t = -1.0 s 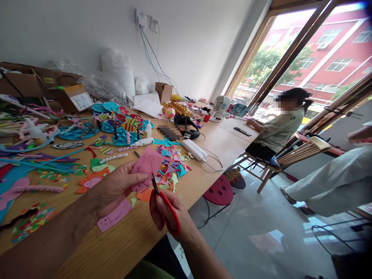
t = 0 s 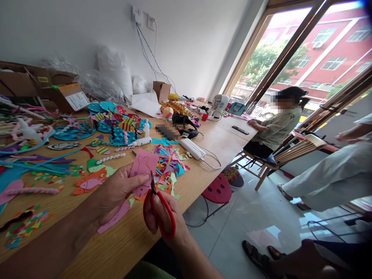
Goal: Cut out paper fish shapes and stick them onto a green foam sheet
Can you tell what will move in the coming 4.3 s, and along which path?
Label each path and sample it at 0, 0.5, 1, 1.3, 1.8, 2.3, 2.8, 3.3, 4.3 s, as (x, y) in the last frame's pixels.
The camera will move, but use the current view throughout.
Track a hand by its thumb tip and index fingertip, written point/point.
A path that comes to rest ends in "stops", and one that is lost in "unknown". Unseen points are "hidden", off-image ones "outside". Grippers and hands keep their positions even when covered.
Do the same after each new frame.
pink paper with drawn fish: (143, 172) (143, 173) (143, 174) (143, 174) (142, 175) (143, 176) (143, 177) (143, 180) (140, 182)
right hand: (153, 194)/(148, 212) (152, 194)/(149, 213) (151, 196)/(147, 214) (149, 196)/(147, 212) (150, 195)/(150, 213) (150, 197)/(153, 216) (150, 196)/(152, 214) (149, 198)/(153, 217) (145, 200)/(152, 216)

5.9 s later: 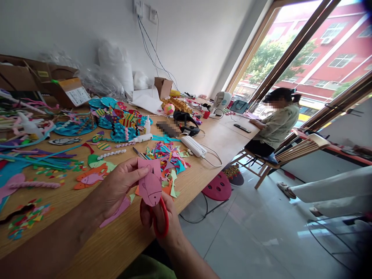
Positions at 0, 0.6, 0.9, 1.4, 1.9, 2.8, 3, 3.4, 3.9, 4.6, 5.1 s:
red-handled scissors: (156, 209) (157, 210) (157, 211) (157, 210) (159, 210) (159, 212) (158, 212) (160, 211) (161, 213) (164, 214) (162, 209)
pink paper with drawn fish: (150, 182) (152, 182) (153, 182) (154, 181) (155, 182) (155, 183) (155, 183) (155, 183) (154, 185) (152, 190) (146, 195)
left hand: (156, 168)/(153, 168) (156, 167)/(155, 168) (156, 169)/(156, 170) (159, 168)/(157, 168) (160, 167)/(159, 169) (158, 169)/(158, 170) (159, 169)/(158, 170) (159, 169)/(158, 171) (158, 170)/(156, 174) (158, 175)/(156, 178) (154, 177)/(152, 179)

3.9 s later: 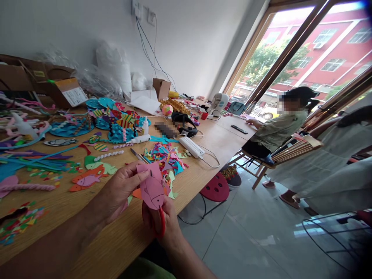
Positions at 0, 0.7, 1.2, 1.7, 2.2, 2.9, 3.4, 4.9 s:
red-handled scissors: (159, 215) (161, 215) (159, 211) (155, 213) (155, 215) (160, 190) (150, 190) (144, 200)
pink paper with drawn fish: (151, 186) (149, 192) (143, 197) (133, 203) (126, 210) (142, 169) (132, 163) (123, 164)
left hand: (156, 172)/(154, 175) (156, 176)/(153, 179) (151, 179)/(150, 181) (147, 185)/(136, 188) (144, 191)/(137, 195) (143, 182)/(149, 181) (153, 167)/(148, 168) (144, 164)/(141, 163)
right hand: (150, 195)/(146, 214) (150, 199)/(147, 214) (151, 198)/(149, 217) (143, 206)/(152, 223) (142, 211)/(154, 225) (156, 179)/(152, 198) (142, 176)/(142, 195) (139, 186)/(135, 206)

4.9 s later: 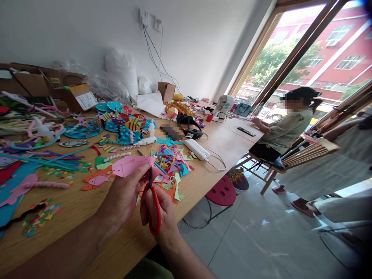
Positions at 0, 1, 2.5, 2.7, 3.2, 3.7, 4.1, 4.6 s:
red-handled scissors: (153, 200) (169, 227) (164, 202) stops
pink paper with drawn fish: (133, 165) (133, 159) (139, 165) stops
left hand: (152, 165)/(150, 164) (148, 161)/(143, 159) (154, 170)/(149, 170) (153, 170)/(150, 171) (153, 171)/(151, 171) (155, 169)/(155, 170) stops
right hand: (148, 186)/(143, 205) (159, 217)/(160, 238) (155, 193)/(155, 213) (156, 195)/(157, 215) (157, 194)/(158, 214) (156, 193)/(156, 210) (154, 194)/(156, 211) (151, 197)/(159, 210)

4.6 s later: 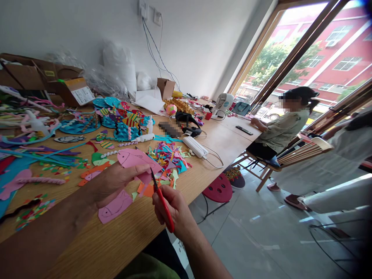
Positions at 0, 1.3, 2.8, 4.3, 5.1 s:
pink paper with drawn fish: (138, 161) (136, 184) (144, 191) stops
left hand: (152, 163)/(151, 163) (157, 169)/(151, 176) (163, 172)/(154, 176) stops
right hand: (148, 192)/(156, 206) (153, 190)/(153, 211) (159, 189)/(152, 211) (158, 190)/(155, 213) (157, 192)/(156, 214)

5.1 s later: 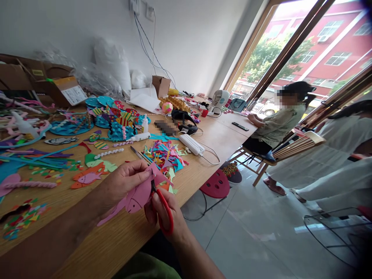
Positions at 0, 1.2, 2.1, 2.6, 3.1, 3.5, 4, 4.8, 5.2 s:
red-handled scissors: (160, 201) (160, 205) (159, 210) (160, 208) (157, 192) (148, 203) (156, 204) (159, 201) (159, 201)
pink paper with drawn fish: (140, 192) (137, 196) (123, 201) (121, 199) (140, 160) (128, 161) (129, 160) (134, 166) (134, 167)
left hand: (156, 172)/(149, 178) (156, 176)/(150, 181) (149, 186)/(141, 189) (145, 183)/(143, 187) (156, 165)/(155, 171) (145, 162)/(144, 169) (149, 164)/(148, 167) (155, 171)/(153, 172) (155, 172)/(153, 175)
right hand: (151, 191)/(151, 214) (153, 195)/(150, 213) (148, 204)/(157, 220) (148, 204)/(159, 217) (154, 180)/(149, 199) (144, 195)/(139, 217) (149, 192)/(146, 214) (150, 189)/(151, 206) (150, 189)/(153, 207)

